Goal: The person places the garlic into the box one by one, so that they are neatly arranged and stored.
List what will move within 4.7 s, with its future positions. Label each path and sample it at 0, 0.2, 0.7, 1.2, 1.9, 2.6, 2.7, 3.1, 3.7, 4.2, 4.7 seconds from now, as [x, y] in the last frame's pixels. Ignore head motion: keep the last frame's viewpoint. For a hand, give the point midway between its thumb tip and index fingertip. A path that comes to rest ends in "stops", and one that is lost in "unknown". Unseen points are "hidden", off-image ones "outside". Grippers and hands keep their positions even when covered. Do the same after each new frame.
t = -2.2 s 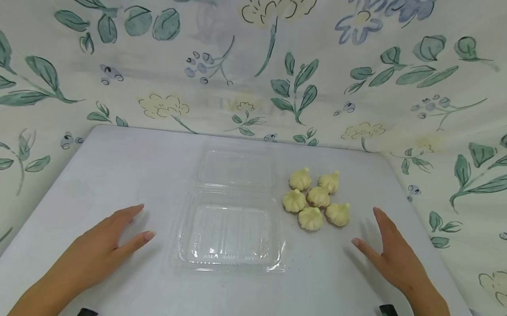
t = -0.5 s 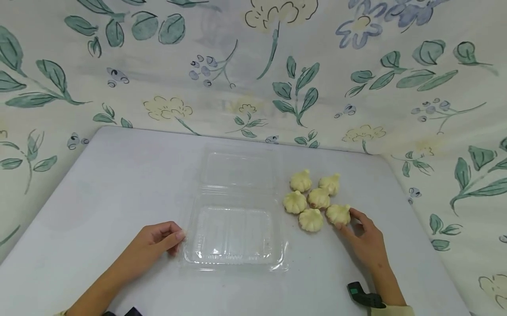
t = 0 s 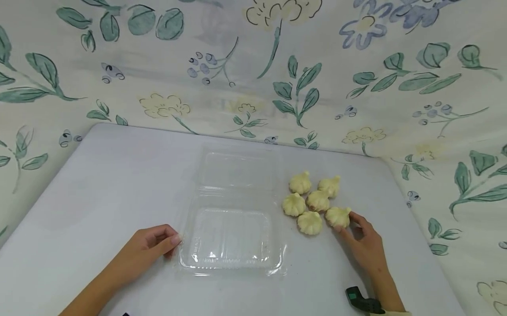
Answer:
garlic bulb: [337, 218] [337, 218] [338, 217] [339, 218] [342, 218] [337, 218] [336, 218] [313, 220] [251, 234] [221, 246] [213, 249]
right hand: [339, 220] [339, 220] [338, 220] [338, 221] [340, 221] [334, 221] [332, 222] [312, 224] [249, 239] [220, 249] [210, 250]

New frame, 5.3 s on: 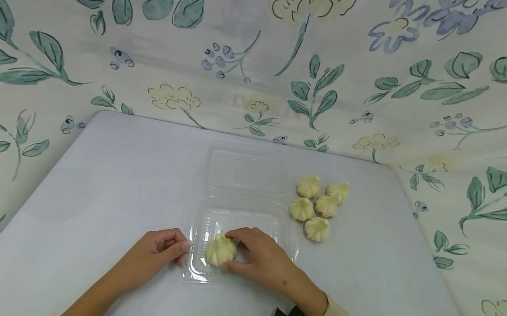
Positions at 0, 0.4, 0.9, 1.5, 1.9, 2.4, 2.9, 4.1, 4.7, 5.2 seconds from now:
right hand: [218, 252] [216, 250] [220, 248] [229, 242] [250, 232] [281, 227] [315, 212] [331, 209] [332, 201] [328, 205]

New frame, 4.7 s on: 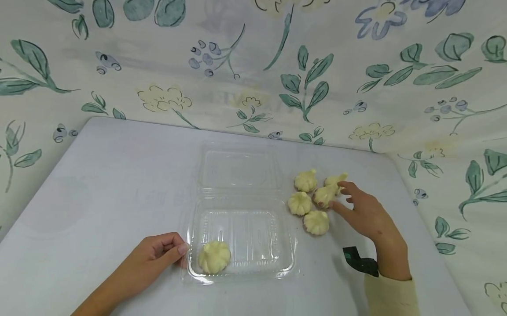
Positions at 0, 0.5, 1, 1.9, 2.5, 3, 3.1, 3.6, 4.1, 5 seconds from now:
right hand: [329, 194] [325, 199] [322, 200] stops

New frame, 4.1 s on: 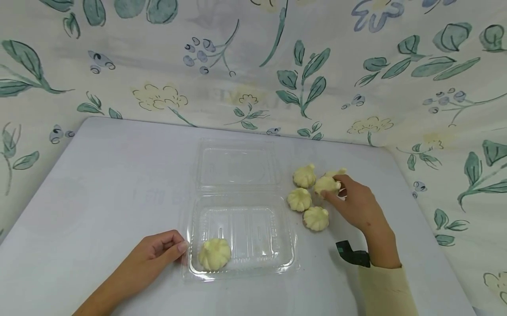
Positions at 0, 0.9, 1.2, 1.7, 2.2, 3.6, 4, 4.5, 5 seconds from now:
garlic bulb: [326, 186] [319, 187] [301, 193] [266, 208] [249, 218] [226, 223] [222, 224] [217, 224] [213, 223]
right hand: [322, 186] [315, 186] [299, 194] [262, 208] [247, 218] [224, 222] [221, 223] [219, 222] [222, 227]

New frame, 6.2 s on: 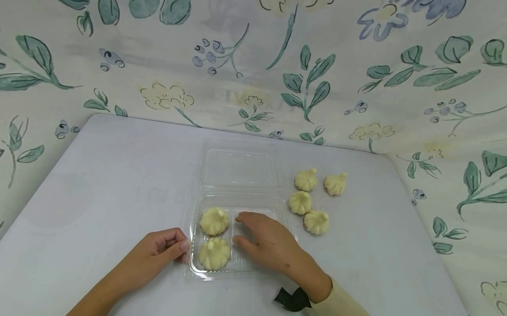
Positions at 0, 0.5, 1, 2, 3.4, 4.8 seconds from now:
right hand: [231, 229] [243, 230] [259, 227] [284, 217] [299, 199] [294, 203]

